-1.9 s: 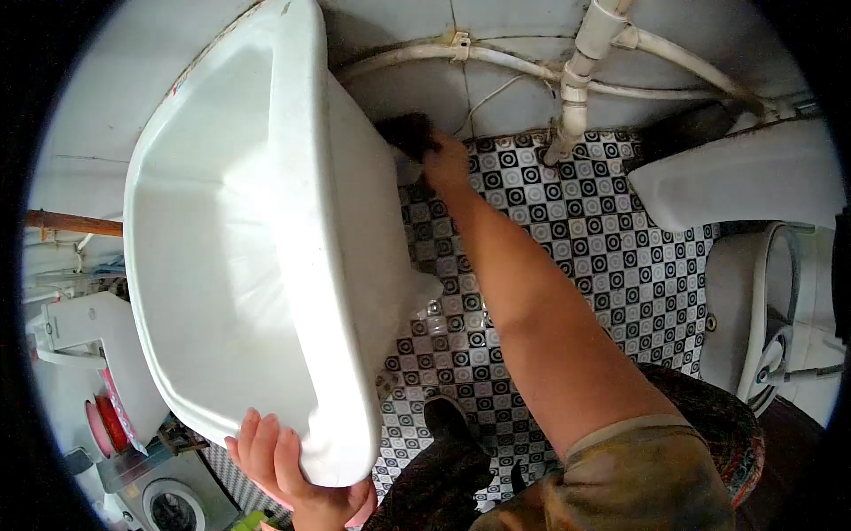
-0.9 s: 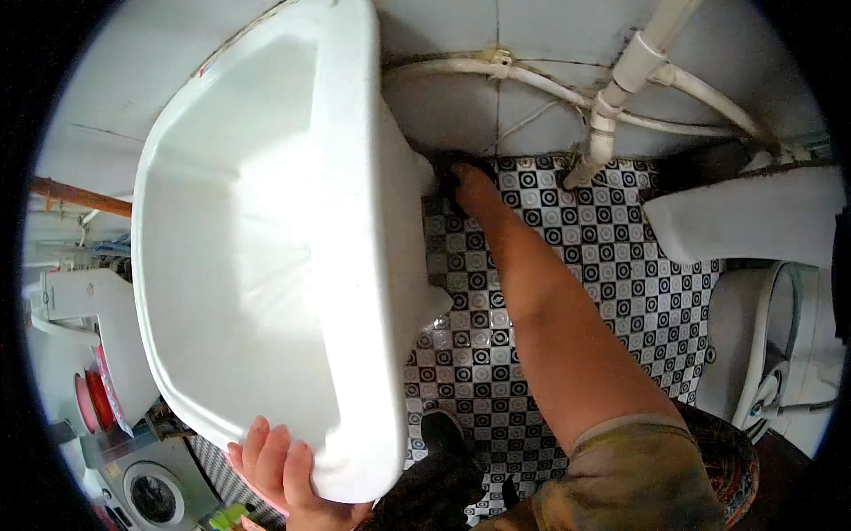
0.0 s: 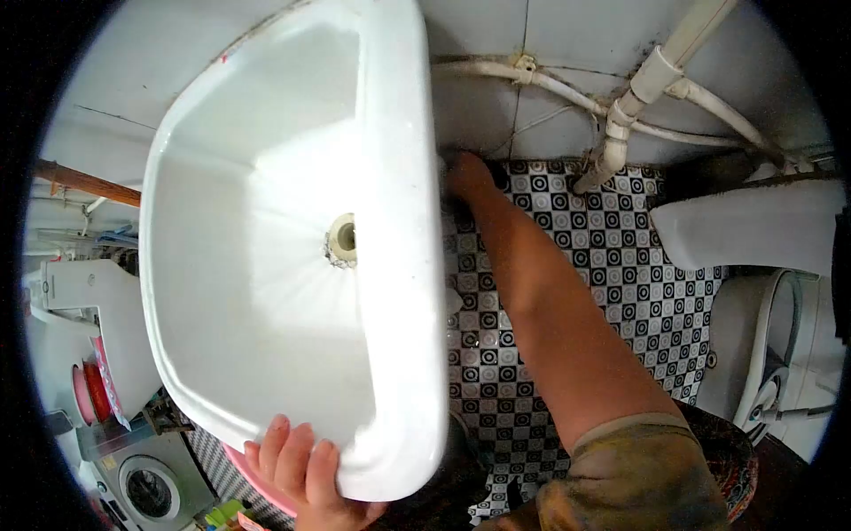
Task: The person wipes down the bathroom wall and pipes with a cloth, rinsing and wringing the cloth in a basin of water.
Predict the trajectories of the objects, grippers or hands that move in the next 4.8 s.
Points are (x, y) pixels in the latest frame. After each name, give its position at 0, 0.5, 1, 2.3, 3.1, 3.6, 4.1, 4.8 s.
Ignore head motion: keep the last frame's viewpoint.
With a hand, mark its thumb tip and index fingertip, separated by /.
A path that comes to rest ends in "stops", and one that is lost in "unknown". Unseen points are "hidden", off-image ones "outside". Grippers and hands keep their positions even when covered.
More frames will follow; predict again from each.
dark maroon cloth: (472, 174) (446, 149) (443, 153) (467, 179) (491, 202) (481, 181) (466, 178) (475, 182)
left hand: (373, 466)/(318, 445) (365, 456)/(312, 449) (371, 472)/(322, 445) (362, 468)/(314, 445) (363, 468)/(316, 442) (371, 459)/(318, 448) (365, 449)/(315, 449) (387, 473)/(324, 449)
right hand: (453, 166)/(446, 148) (435, 154)/(435, 139) (445, 160)/(437, 141) (490, 193)/(483, 178) (502, 234)/(499, 210) (496, 168)/(493, 158) (470, 188)/(468, 170) (474, 199)/(464, 167)

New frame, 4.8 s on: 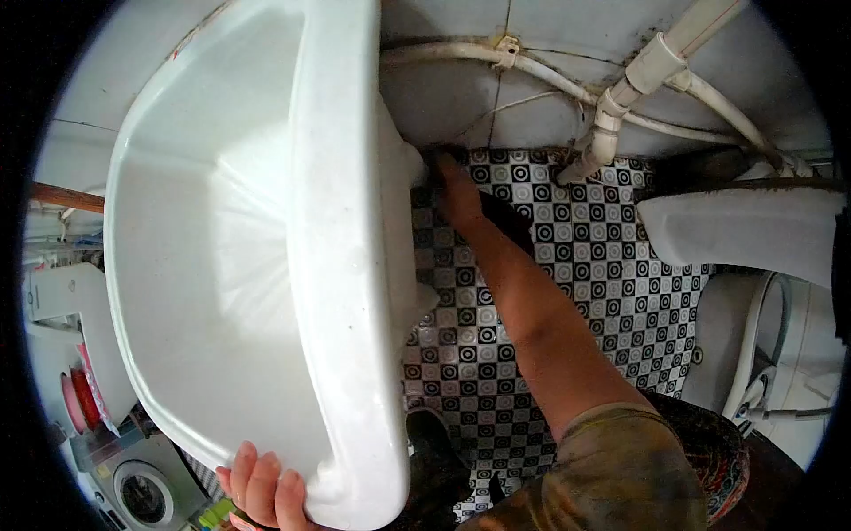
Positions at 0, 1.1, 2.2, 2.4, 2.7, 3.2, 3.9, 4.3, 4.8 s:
dark maroon cloth: (452, 173) (445, 172) (537, 143) (496, 129) (475, 170) (458, 116) (487, 129) (447, 107) (412, 112)
left hand: (359, 495)/(291, 478) (340, 474)/(278, 477) (338, 492)/(287, 471) (337, 492)/(286, 470) (341, 491)/(288, 474) (342, 493)/(287, 473) (338, 491)/(288, 472) (340, 489)/(289, 470) (350, 487)/(287, 470)
right hand: (451, 190)/(441, 156) (461, 182)/(461, 160) (563, 101)/(544, 88) (501, 113)/(493, 109) (482, 147)/(488, 143) (467, 85)/(472, 76) (503, 109)/(494, 103) (444, 88)/(445, 78) (398, 96)/(398, 82)

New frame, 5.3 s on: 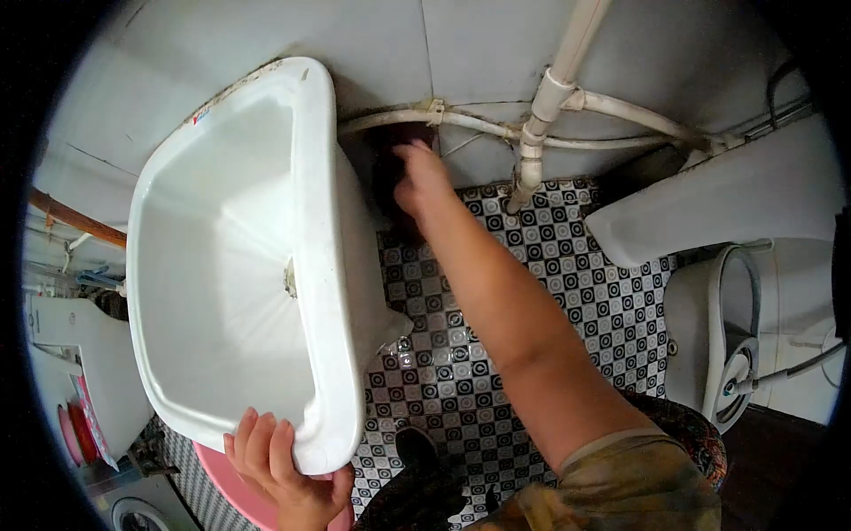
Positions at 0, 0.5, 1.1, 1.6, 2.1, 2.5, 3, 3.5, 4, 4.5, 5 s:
dark maroon cloth: (392, 159) (366, 161) (459, 183) (422, 145) (386, 144) (440, 163) (520, 190) (488, 181) (503, 189) (508, 187) (505, 176)
right hand: (393, 144)/(392, 134) (368, 155)/(370, 140) (453, 129)/(458, 121) (401, 139)/(407, 111) (368, 149)/(360, 137) (431, 131)/(423, 123) (525, 157)/(525, 137) (494, 149)/(491, 138) (501, 145)/(505, 133) (517, 146)/(520, 145) (519, 118)/(520, 112)

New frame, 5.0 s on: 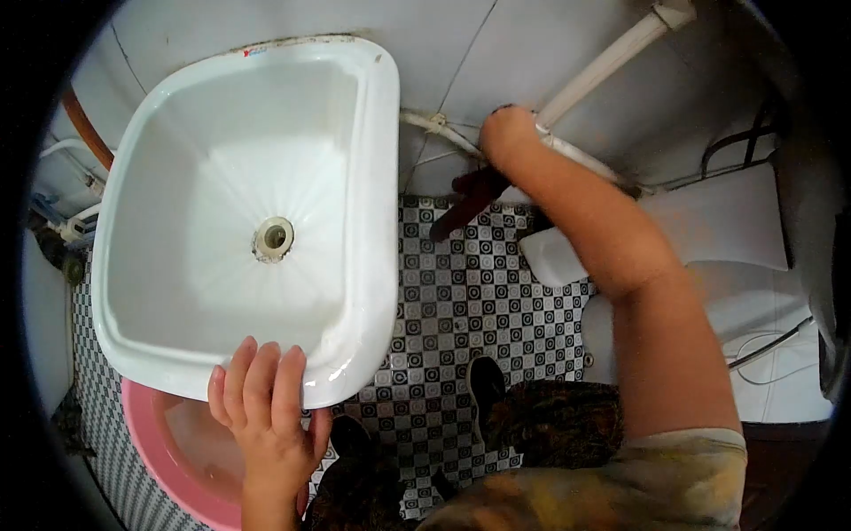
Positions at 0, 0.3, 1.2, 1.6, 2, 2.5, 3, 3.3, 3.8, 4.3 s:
dark maroon cloth: (477, 187) (491, 181) (478, 184) (461, 250) (434, 129) (396, 50) (396, 56) (396, 60) (344, 20) (420, 2)
right hand: (501, 145)/(502, 141) (508, 139)/(510, 137) (487, 163)/(488, 159) (484, 227)/(483, 223) (451, 93)/(435, 83) (408, 49)/(387, 53) (378, 70)/(352, 86) (389, 28)/(376, 43) (330, 14)/(345, 23) outside

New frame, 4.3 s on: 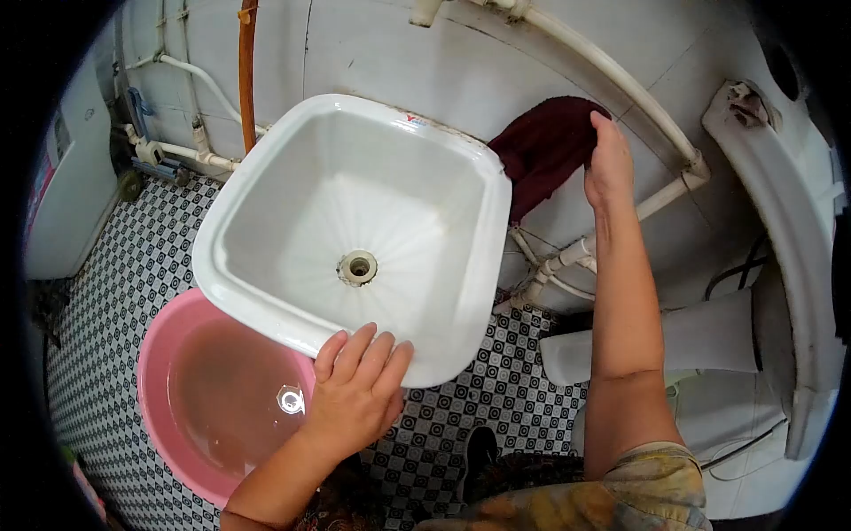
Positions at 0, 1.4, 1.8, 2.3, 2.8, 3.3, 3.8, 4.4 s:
dark maroon cloth: (544, 149) hidden (184, 411) (238, 428) (209, 454) (229, 435) (197, 463) (195, 451)
left hand: (394, 392)/(404, 350) (234, 495)/(193, 450) (207, 437)/(192, 413) (230, 455)/(200, 417) (173, 476)/(169, 440) (194, 427)/(188, 409) (167, 438)/(186, 414) (177, 429)/(194, 416)

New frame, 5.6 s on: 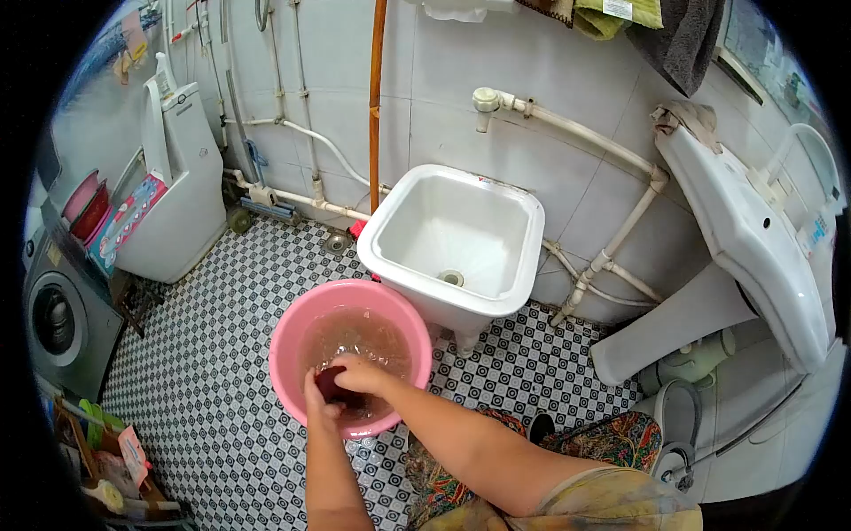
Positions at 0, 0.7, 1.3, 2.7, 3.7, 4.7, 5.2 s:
dark maroon cloth: (335, 386) (321, 375) (348, 368) (327, 367) (353, 358) (334, 339) (348, 341)
left hand: (310, 367)/(327, 364) (308, 362)/(321, 359) (315, 353)/(325, 353) (313, 358)/(324, 351) (334, 368)/(320, 363) (316, 346)/(305, 324) (331, 355)/(328, 355)
right hand: (338, 380)/(332, 375) (312, 394)/(322, 385) (347, 335)/(352, 345) (313, 376)/(327, 368) (362, 327)/(365, 335) (356, 360)/(359, 340) (353, 322)/(348, 307)

